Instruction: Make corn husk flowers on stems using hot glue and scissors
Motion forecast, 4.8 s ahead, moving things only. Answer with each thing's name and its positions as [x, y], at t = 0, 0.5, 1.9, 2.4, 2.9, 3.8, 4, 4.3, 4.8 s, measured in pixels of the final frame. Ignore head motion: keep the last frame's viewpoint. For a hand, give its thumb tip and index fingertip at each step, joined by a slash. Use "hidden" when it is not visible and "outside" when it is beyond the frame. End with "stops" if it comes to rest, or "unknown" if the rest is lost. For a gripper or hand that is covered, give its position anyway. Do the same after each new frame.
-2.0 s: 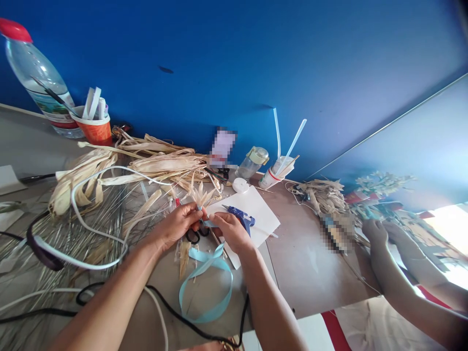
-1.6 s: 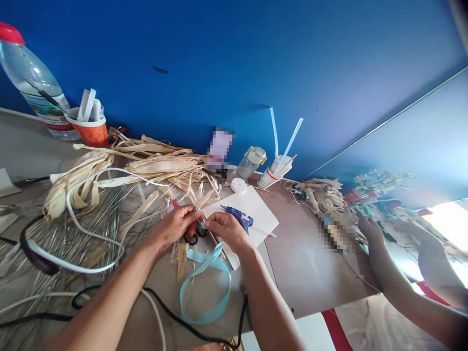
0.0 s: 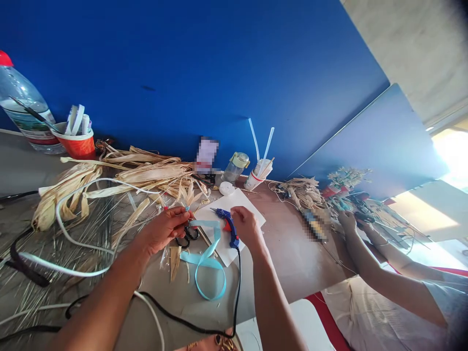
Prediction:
corn husk flower on a stem: [186, 199] [191, 209] [183, 198] [184, 198] stops
light blue ribbon: [207, 263] [206, 269] [199, 277] stops
black-handled scissors: [186, 233] hidden [211, 255] [209, 255] [207, 247] [206, 246] [206, 246] [205, 247] [203, 250]
left hand: [194, 213]/[193, 219] [192, 227]/[194, 234] [191, 210]/[187, 216] unknown
right hand: [233, 211]/[228, 213] [185, 233]/[186, 234] [209, 264]/[207, 259] [206, 263]/[203, 257] [205, 253]/[203, 251] [206, 253]/[200, 250] [204, 254]/[200, 249] [202, 255]/[199, 249] [200, 256]/[198, 252]

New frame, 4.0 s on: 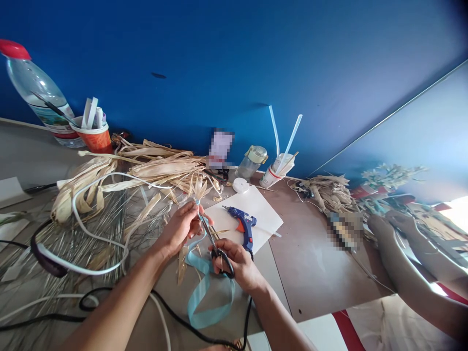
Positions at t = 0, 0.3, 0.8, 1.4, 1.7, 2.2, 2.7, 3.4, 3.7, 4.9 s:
left hand: [202, 206]/[202, 214] [201, 205]/[202, 213] [201, 205]/[202, 214] [201, 204]/[202, 217] [203, 205]/[203, 216] [200, 205]/[203, 212] [202, 207]/[202, 214] [200, 202]/[199, 210] [206, 207]/[204, 214] [215, 215]/[210, 221]
right hand: [213, 258]/[210, 250] [211, 259]/[209, 251] [209, 261]/[207, 254] [203, 265]/[206, 259] [208, 266]/[203, 260] [217, 259]/[206, 256] [228, 258]/[207, 257] [216, 259]/[206, 253] [213, 259]/[206, 249] [211, 260]/[210, 249]

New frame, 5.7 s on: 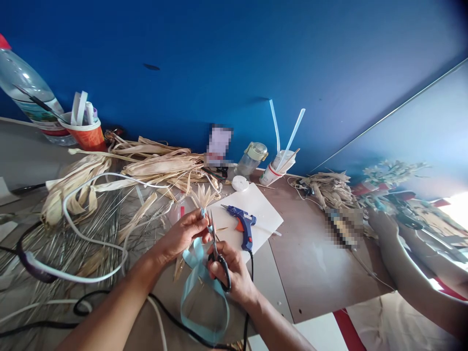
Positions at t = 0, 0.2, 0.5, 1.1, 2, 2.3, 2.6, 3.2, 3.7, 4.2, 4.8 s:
corn husk flower on a stem: [203, 203] [204, 203] [203, 202] [204, 204] [204, 205] [204, 206] [204, 206] [203, 206] [204, 206] [194, 199] [184, 195]
black-handled scissors: [215, 251] [217, 251] [217, 252] [218, 254] [220, 256] [219, 254] [218, 254] [219, 254] [219, 254] [224, 249] [218, 226]
left hand: [212, 220]/[213, 227] [213, 220]/[212, 228] [213, 221]/[209, 227] [215, 222]/[209, 229] [217, 226]/[211, 231] [216, 225]/[210, 230] [216, 226]/[210, 231] [215, 227]/[210, 231] [216, 229]/[210, 234] [204, 219]/[204, 224] [200, 212]/[200, 215]
right hand: [211, 266]/[209, 256] [213, 266]/[210, 257] [213, 270]/[209, 258] [211, 271]/[211, 263] [215, 270]/[214, 266] [214, 268]/[211, 265] [213, 270]/[210, 265] [213, 266]/[212, 266] [216, 268]/[211, 263] [215, 263]/[216, 251] [216, 230]/[223, 224]

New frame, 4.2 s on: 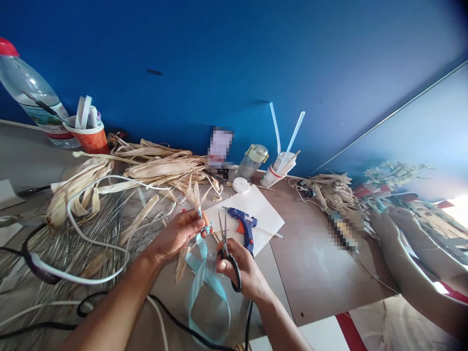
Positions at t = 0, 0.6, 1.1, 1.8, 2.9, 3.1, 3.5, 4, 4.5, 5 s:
corn husk flower on a stem: [196, 201] [181, 204] [159, 199] [162, 195] [164, 195] [165, 193] [164, 196] [163, 198] [172, 193] [187, 190]
black-handled scissors: [225, 251] [220, 227] [199, 224] [188, 234] stops
left hand: [206, 221]/[205, 226] [201, 213]/[202, 216] [190, 208]/[192, 209] [190, 202]/[189, 203] [192, 202]/[184, 214] [193, 202]/[191, 204] [193, 202]/[184, 212] [196, 204]/[194, 201] [194, 203]/[187, 211] [201, 204]/[192, 211]
right hand: [217, 264]/[218, 252] [217, 232]/[224, 225] [200, 217]/[204, 205] [194, 231]/[188, 225] [196, 211]/[192, 214] [199, 211]/[192, 216] [198, 212]/[191, 214] [201, 209]/[196, 216] [195, 212]/[190, 220] [200, 211]/[194, 221]

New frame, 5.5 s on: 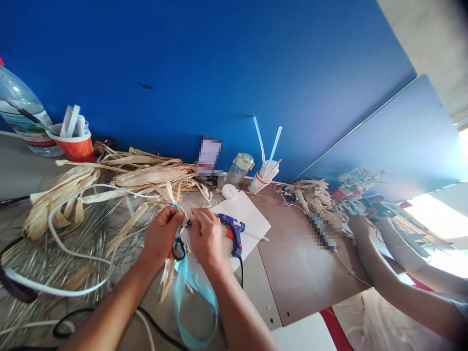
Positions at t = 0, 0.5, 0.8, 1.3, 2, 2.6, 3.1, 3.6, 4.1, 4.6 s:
corn husk flower on a stem: [174, 199] [216, 186] [243, 165] [230, 168] [222, 164] stops
light blue ribbon: [192, 291] [191, 292] [189, 286] [190, 281] [190, 280] [191, 283] [191, 279] [191, 282] [193, 292] [191, 292]
small white round spool: [230, 192] [230, 192] [230, 192] [230, 192] [230, 192] [228, 189] [222, 184] stops
left hand: [186, 212]/[182, 220] [200, 224]/[199, 229] [195, 217]/[196, 222] [193, 217]/[193, 222] [192, 215]/[193, 221] [186, 213]/[188, 217] [188, 214]/[190, 218] [183, 210]/[185, 208] [187, 215]/[187, 206] unknown
right hand: [194, 217]/[185, 212] [218, 197]/[215, 203] [240, 177]/[238, 182] [233, 177]/[230, 180] [236, 180]/[231, 181] [234, 195]/[230, 189] [224, 190]/[221, 190] [224, 189]/[221, 183] [198, 213]/[196, 212] [206, 225]/[197, 212]

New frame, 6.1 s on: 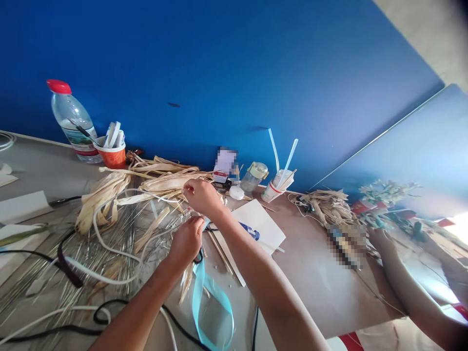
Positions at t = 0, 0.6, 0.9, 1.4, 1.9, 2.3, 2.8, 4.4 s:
left hand: [201, 222]/[206, 224] [206, 235]/[212, 233] [198, 218]/[203, 213] [205, 218]/[207, 223] [207, 217]/[207, 222] [213, 222]/[212, 227] [212, 221]/[214, 222] [215, 228]/[210, 233]

